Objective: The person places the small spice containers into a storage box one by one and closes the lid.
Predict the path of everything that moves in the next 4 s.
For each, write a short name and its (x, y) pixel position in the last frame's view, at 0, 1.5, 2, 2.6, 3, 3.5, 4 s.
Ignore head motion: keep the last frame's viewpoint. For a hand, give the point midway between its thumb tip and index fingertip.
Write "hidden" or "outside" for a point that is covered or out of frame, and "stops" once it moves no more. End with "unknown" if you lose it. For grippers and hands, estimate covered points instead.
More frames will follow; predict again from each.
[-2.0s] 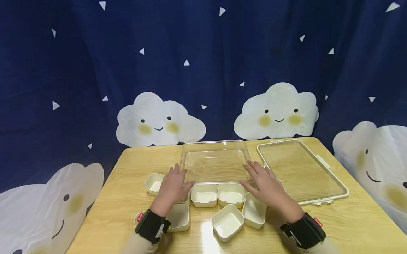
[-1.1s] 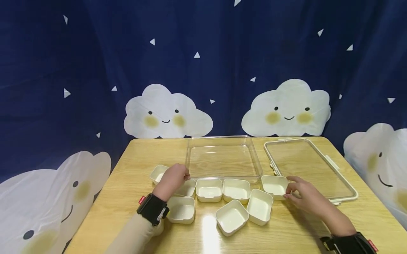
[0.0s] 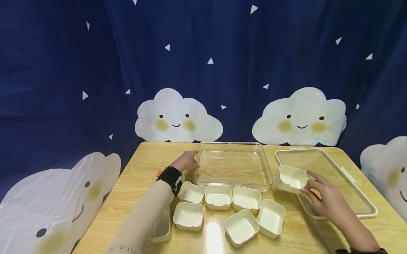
small cream plastic container: (292, 179) (234, 149) (221, 149) (218, 156) (216, 154) (214, 154) (211, 154)
right hand: (304, 192) (246, 154) (232, 155) (227, 161) (226, 158) (225, 157) (222, 156)

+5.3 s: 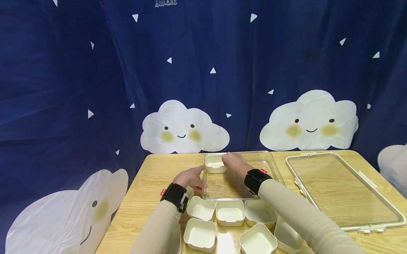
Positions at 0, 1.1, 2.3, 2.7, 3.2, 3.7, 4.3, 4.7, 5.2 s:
small cream plastic container: (288, 236) (288, 236) (290, 233) (296, 230) (301, 221) (299, 214) (279, 176) (259, 162) (249, 160)
right hand: (230, 165) (229, 164) (294, 218) (311, 221) (318, 219) (318, 213) (296, 177) (274, 164) (262, 160)

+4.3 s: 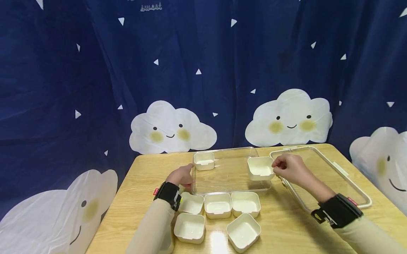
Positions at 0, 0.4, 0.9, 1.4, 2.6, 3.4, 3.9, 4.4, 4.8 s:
small cream plastic container: (261, 169) (243, 156) (234, 156) (231, 160) (225, 159) stops
right hand: (277, 169) (257, 158) (247, 156) (244, 159) (237, 161) (236, 162) (234, 162) (248, 190) (261, 209)

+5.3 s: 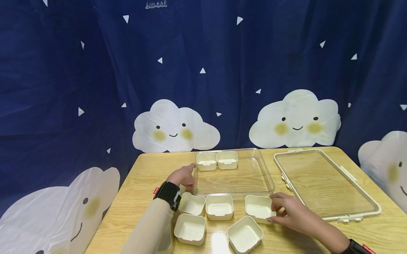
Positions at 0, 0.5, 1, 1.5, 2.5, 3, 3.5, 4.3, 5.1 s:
small cream plastic container: (260, 209) (265, 209) (268, 201) (268, 193) (255, 173) (250, 172) (250, 170) (250, 170) (249, 164)
right hand: (271, 216) (277, 216) (281, 209) (281, 199) (266, 178) (260, 178) (260, 177) (262, 174) (261, 168)

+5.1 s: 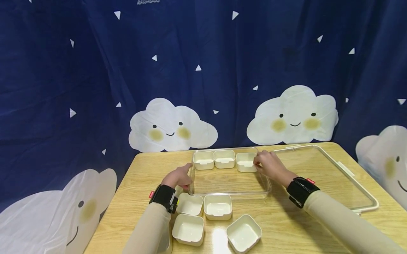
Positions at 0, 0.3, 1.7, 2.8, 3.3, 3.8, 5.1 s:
small cream plastic container: (244, 234) (244, 234) (244, 234) (244, 234) (250, 230) (253, 229) (250, 196)
right hand: (259, 166) (259, 164) (256, 160) (260, 236) (267, 237) (269, 235) (263, 207)

